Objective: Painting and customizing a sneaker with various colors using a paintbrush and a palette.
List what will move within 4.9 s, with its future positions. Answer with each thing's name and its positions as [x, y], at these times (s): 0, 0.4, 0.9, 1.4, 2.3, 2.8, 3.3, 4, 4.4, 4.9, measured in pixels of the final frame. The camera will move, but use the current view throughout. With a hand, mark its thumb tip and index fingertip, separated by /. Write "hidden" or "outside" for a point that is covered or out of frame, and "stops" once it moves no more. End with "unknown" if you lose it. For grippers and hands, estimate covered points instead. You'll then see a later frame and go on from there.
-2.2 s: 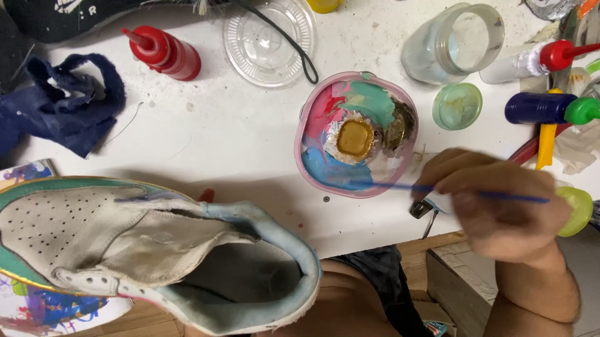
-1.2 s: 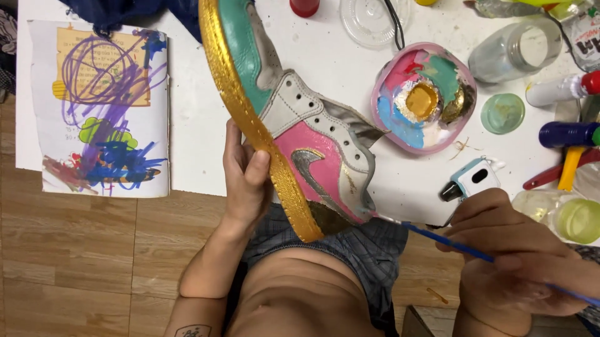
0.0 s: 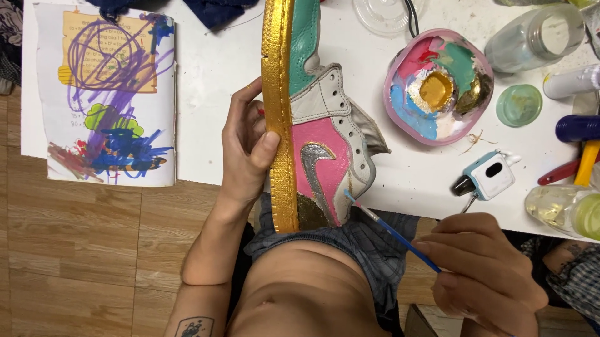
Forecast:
blue paintbrush: [431, 264] [434, 262] [443, 262] [462, 264] [452, 261] [449, 261] [446, 261] [448, 261] [466, 255] [531, 158]
left hand: [277, 133]/[266, 81] [277, 134]/[265, 81] [279, 136]/[266, 82] [283, 136]/[266, 81] [286, 144]/[263, 82] [285, 144]/[261, 82] [286, 142]/[260, 80] [282, 141]/[258, 82] stops
right hand: [448, 290]/[446, 278] [458, 301]/[445, 274] [457, 294]/[451, 273] [455, 278]/[455, 266] [459, 280]/[454, 259] [453, 281]/[455, 259] [451, 276]/[450, 258] [465, 283]/[447, 257] [463, 275]/[454, 258] [530, 153]/[517, 144]

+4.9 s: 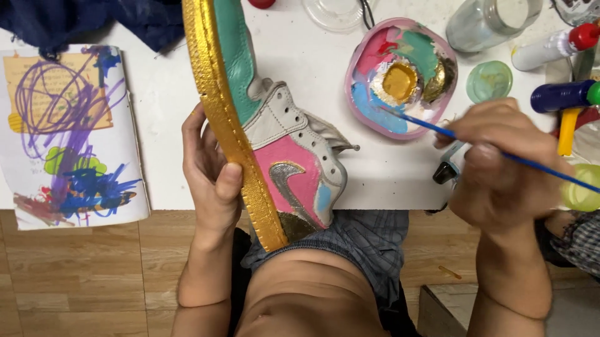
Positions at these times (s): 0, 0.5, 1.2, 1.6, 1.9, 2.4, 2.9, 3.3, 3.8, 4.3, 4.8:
blue paintbrush: [487, 150] [455, 120] [449, 122] [441, 253] [407, 268] [400, 274] [395, 271] [402, 268] [393, 272] [394, 275] [397, 281]
right hand: [484, 146]/[473, 136] [446, 115]/[435, 109] [447, 115]/[437, 112] [460, 267]/[472, 282] [408, 283]/[415, 279] [394, 280]/[413, 288] [391, 277]/[402, 282] [397, 269]/[403, 272] [391, 278]/[402, 279] [395, 295]/[406, 281] [390, 290]/[408, 291]

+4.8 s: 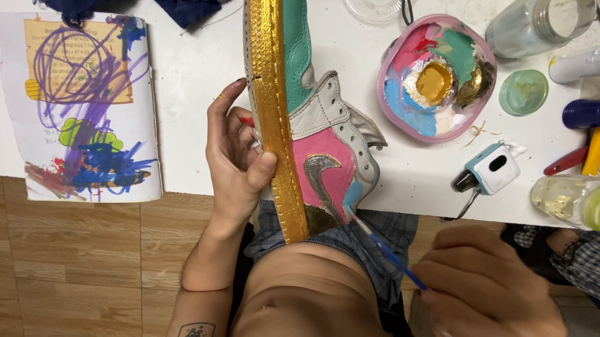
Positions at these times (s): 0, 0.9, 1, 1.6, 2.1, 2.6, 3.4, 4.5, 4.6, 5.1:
multicolored painted sneaker: [308, 122] [309, 122] [309, 122] [308, 122] [294, 113] [291, 110] [296, 118] [300, 118] stops
blue paintbrush: [422, 286] [417, 286] [420, 282] [423, 288] [496, 124] [492, 125] [501, 256] [419, 286] [424, 284] [410, 287]
right hand: [416, 295]/[432, 297] [409, 299]/[421, 296] [416, 301]/[425, 291] [433, 303]/[454, 312] [488, 121]/[475, 111] [489, 116]/[471, 111] [526, 217]/[513, 231] [426, 303]/[427, 289] [426, 296]/[429, 285] [418, 300]/[412, 273]

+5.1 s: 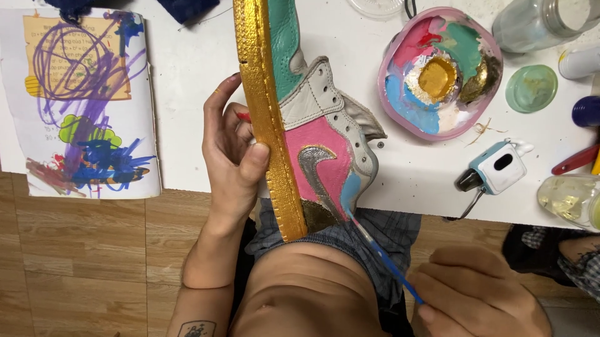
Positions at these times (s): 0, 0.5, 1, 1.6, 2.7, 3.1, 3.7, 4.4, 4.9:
multicolored painted sneaker: [301, 114] [303, 115] [302, 114] [304, 114] [298, 112] [300, 112] [298, 110] [295, 109] [290, 106]
blue paintbrush: [410, 288] [400, 289] [392, 286] [398, 291] [392, 284] [397, 288] [396, 284] [414, 286] [489, 262]
right hand: [417, 302]/[411, 274] [405, 307]/[411, 295] [397, 306]/[402, 293] [400, 305]/[403, 289] [400, 305]/[401, 300] [398, 303]/[404, 295] [407, 303]/[405, 290] [417, 309]/[422, 297] [511, 322]/[493, 287]

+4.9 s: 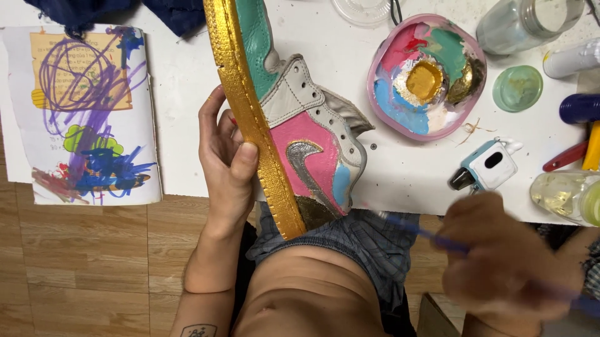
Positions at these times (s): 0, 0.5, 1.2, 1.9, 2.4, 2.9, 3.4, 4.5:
blue paintbrush: [473, 255] [405, 277] [417, 268] [428, 265] [427, 265] [425, 264] [427, 264] [408, 272]
right hand: [492, 309]/[480, 279] [412, 298]/[424, 289] [423, 300]/[431, 284] [431, 272]/[437, 264] [426, 268]/[438, 265] [431, 278]/[435, 265] [423, 271]/[439, 264] [415, 296]/[416, 282]

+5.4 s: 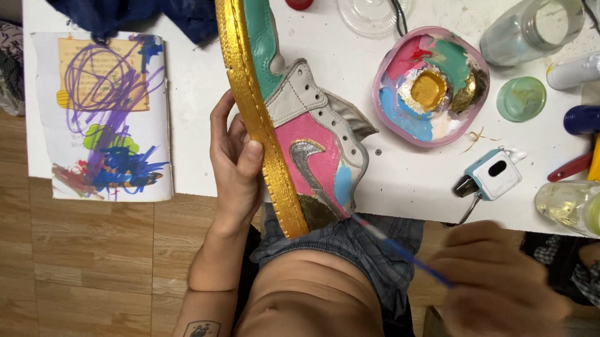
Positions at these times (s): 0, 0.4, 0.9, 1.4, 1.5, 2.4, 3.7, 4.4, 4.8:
multicolored painted sneaker: [289, 112] [246, 114] [238, 119] [255, 113] [260, 114] [275, 112] [294, 116] [298, 119] [292, 121]
blue paintbrush: [445, 282] [547, 213] [480, 140] [480, 142] [475, 147] [484, 145] [448, 263] [440, 267] [428, 272]
left hand: [256, 144]/[238, 92] [206, 133]/[238, 111] [227, 150]/[249, 110] [250, 158]/[263, 121] [253, 161]/[265, 124] [263, 162]/[259, 101] [276, 160]/[251, 89] [279, 164]/[247, 93] [279, 167]/[246, 96]
right hand: [447, 287]/[451, 300] [552, 219]/[545, 221] [479, 138]/[470, 133] [477, 136]/[467, 131] [470, 138]/[460, 133] [480, 135]/[469, 134] [446, 278]/[461, 279] [428, 274]/[448, 281] [417, 281]/[428, 282]

